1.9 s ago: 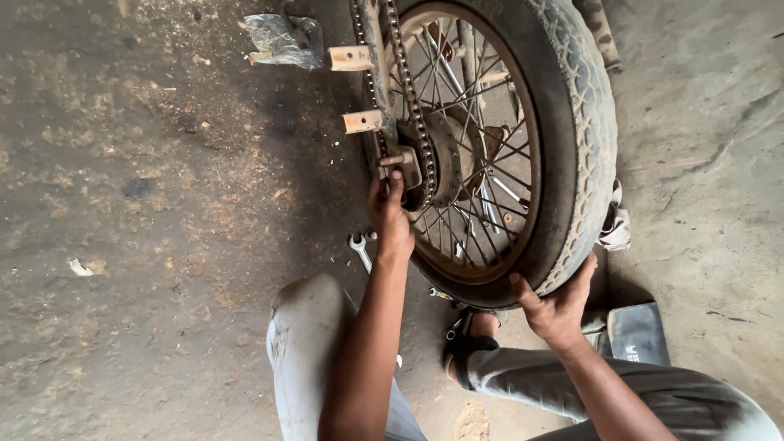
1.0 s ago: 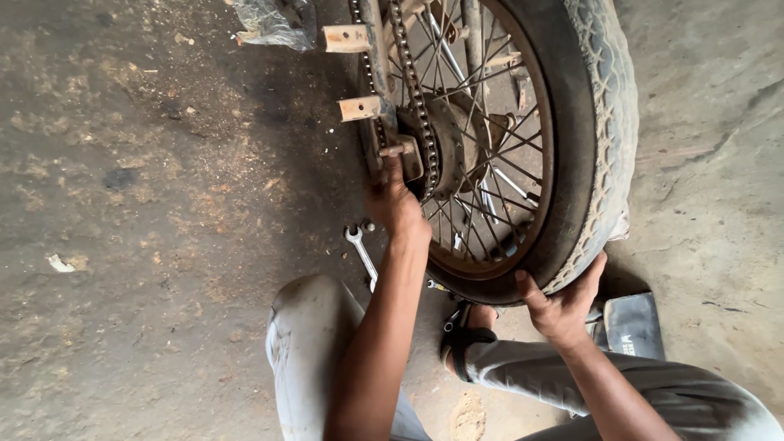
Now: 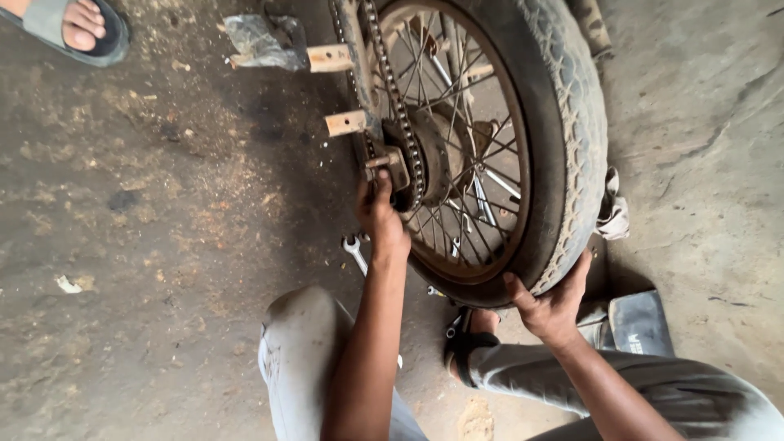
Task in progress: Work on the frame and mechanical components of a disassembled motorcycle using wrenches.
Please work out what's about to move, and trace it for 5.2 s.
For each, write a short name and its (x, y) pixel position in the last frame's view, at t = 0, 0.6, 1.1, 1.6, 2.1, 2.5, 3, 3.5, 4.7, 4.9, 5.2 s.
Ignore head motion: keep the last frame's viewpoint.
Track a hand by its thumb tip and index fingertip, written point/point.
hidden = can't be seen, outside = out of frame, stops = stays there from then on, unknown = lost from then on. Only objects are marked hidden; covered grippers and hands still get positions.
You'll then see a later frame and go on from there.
large silver open-end wrench: hidden hidden hidden hidden hidden (390, 332) (390, 332) (390, 332) (380, 214) (378, 203) (390, 201)
metal axle nut: hidden (374, 189) (374, 190) (374, 190) (374, 189) (374, 189) (375, 191) hidden (388, 186) (387, 182) (395, 176)
left hand: (384, 174)/(379, 163) (379, 176)/(375, 166) (382, 179)/(382, 165) (376, 172)/(375, 170) (381, 176)/(373, 175) (383, 181)/(378, 162) (385, 180)/(381, 172) (385, 171)/(371, 166) (382, 176)/(360, 153) (378, 176)/(348, 151) (384, 177)/(344, 151)
right hand: (509, 279)/(564, 237) (508, 277)/(566, 235) (508, 278)/(563, 238) (508, 278)/(563, 238) (510, 279)/(565, 240) (509, 279)/(565, 240) (509, 279)/(565, 240) (511, 289)/(560, 243) (371, 217)/(371, 211) (366, 198)/(365, 197) (378, 197)/(375, 206)

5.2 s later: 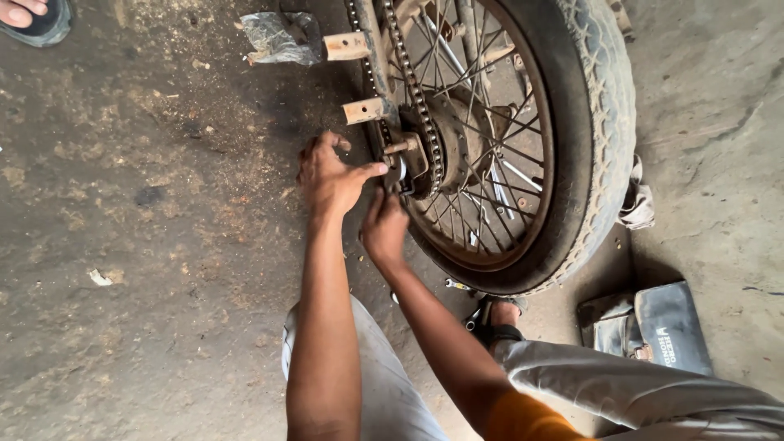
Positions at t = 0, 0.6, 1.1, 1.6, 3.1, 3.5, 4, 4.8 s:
large silver open-end wrench: (392, 196) (402, 226) (408, 184) (400, 189) (417, 194) (411, 229) (392, 197) (396, 197)
metal axle nut: (397, 170) (408, 189) (411, 171) (412, 164) (416, 168) (404, 183) (402, 175) (409, 170)
left hand: (385, 172)/(343, 148) (401, 179)/(361, 150) (408, 172)/(359, 133) (403, 166)/(364, 135) (407, 172)/(363, 141) (401, 170)/(355, 136) stops
right hand: (381, 192)/(378, 201) (390, 239)/(392, 239) (389, 180)/(391, 181) (384, 190)/(389, 192) (407, 211)/(417, 211) (406, 239)/(413, 245) (379, 201)/(382, 203) (384, 195)/(384, 196)

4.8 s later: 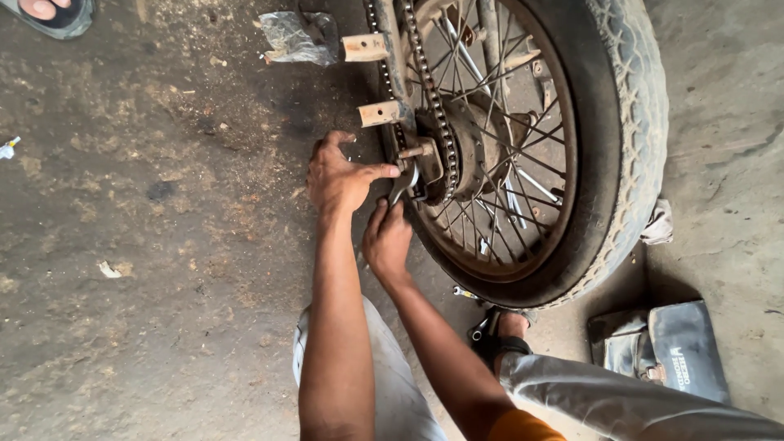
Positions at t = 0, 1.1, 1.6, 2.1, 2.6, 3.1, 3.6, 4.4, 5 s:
large silver open-end wrench: (393, 201) (402, 214) (434, 243) (402, 220) (420, 219) (411, 224) (432, 231) (408, 203) (405, 218)
metal axle nut: (408, 174) (412, 186) (417, 189) (412, 186) (415, 180) (415, 184) (416, 186) (412, 174) (413, 181)
left hand: (395, 173)/(348, 138) (400, 182)/(337, 131) (399, 177)/(332, 128) (401, 178)/(329, 128) (399, 176)/(330, 125) (402, 179)/(331, 123) stops
right hand: (381, 199)/(382, 199) (390, 222)/(402, 218) (428, 250)/(439, 243) (391, 227)/(397, 232) (418, 227)/(425, 231) (401, 233)/(407, 237) (429, 243)/(440, 246) (409, 213)/(408, 231) (396, 226)/(402, 232)

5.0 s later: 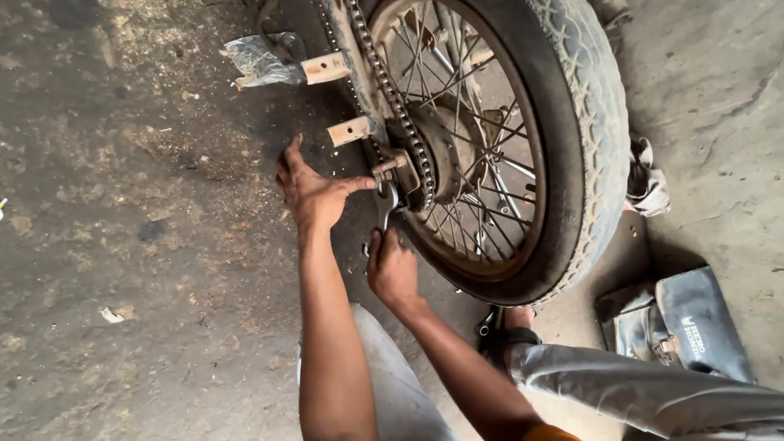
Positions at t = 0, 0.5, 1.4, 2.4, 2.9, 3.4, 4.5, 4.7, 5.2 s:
large silver open-end wrench: (382, 225) (401, 220) (387, 213) (378, 209) (406, 240) (376, 213) (381, 210) (402, 226) (375, 219)
right hand: (374, 235)/(381, 240) (402, 236)/(410, 240) (387, 226)/(393, 233) (367, 216)/(373, 222) (405, 252)/(414, 252) (365, 221)/(370, 222) (376, 224)/(380, 229) (403, 240)/(408, 242) (366, 226)/(368, 233)

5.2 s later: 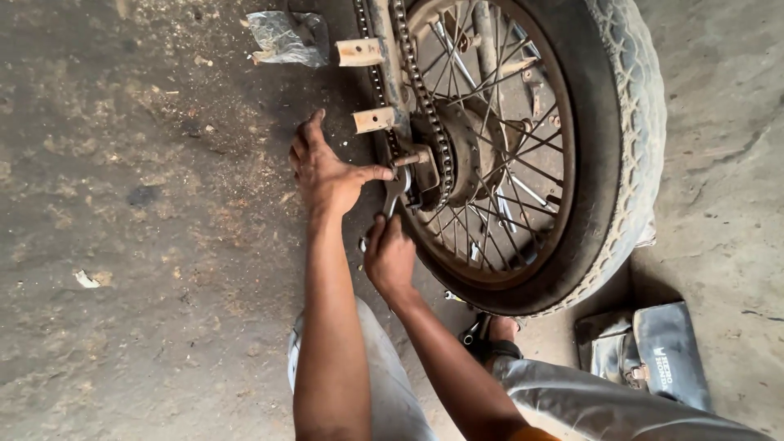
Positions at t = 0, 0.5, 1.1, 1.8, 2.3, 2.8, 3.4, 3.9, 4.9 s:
large silver open-end wrench: (388, 212) (410, 222) (381, 209) (407, 243) (379, 210) (405, 247) (406, 236) (383, 222) (377, 227)
metal axle nut: (399, 178) (398, 177) (397, 177) (396, 182) (395, 177) (398, 184) (395, 183) (389, 184) (384, 190)
left hand: (388, 174)/(313, 109) (384, 176)/(310, 110) (384, 175)/(311, 109) (386, 176)/(311, 109) (383, 175)/(308, 107) (382, 180)/(306, 108) (379, 175)/(301, 106) (378, 178)/(301, 113) (373, 183)/(296, 116)
right hand: (378, 217)/(378, 225) (404, 233)/(411, 242) (369, 215)/(368, 221) (402, 258)/(406, 263) (367, 216)/(368, 219) (397, 264)/(401, 266) (398, 241)/(401, 238) (370, 232)/(376, 237) (366, 236)/(371, 238)

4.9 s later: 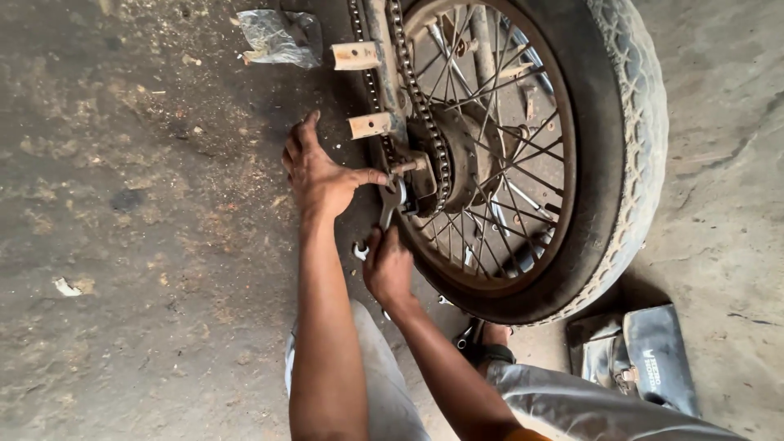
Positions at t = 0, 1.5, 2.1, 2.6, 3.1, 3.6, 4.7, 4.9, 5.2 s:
large silver open-end wrench: (385, 223) (413, 226) (384, 207) (411, 223) (384, 222) (371, 197) (380, 226) (375, 215) (379, 209)
metal axle nut: (394, 186) (400, 176) (400, 182) (400, 178) (393, 186) (385, 173) (390, 184) (389, 179) (389, 175)
right hand: (374, 231)/(378, 234) (414, 244)/(420, 247) (371, 213)/(375, 214) (404, 234)/(406, 235) (373, 233)/(378, 235) (356, 202)/(362, 201) (366, 232)/(363, 233) (363, 218)/(361, 218) (368, 213)/(369, 215)

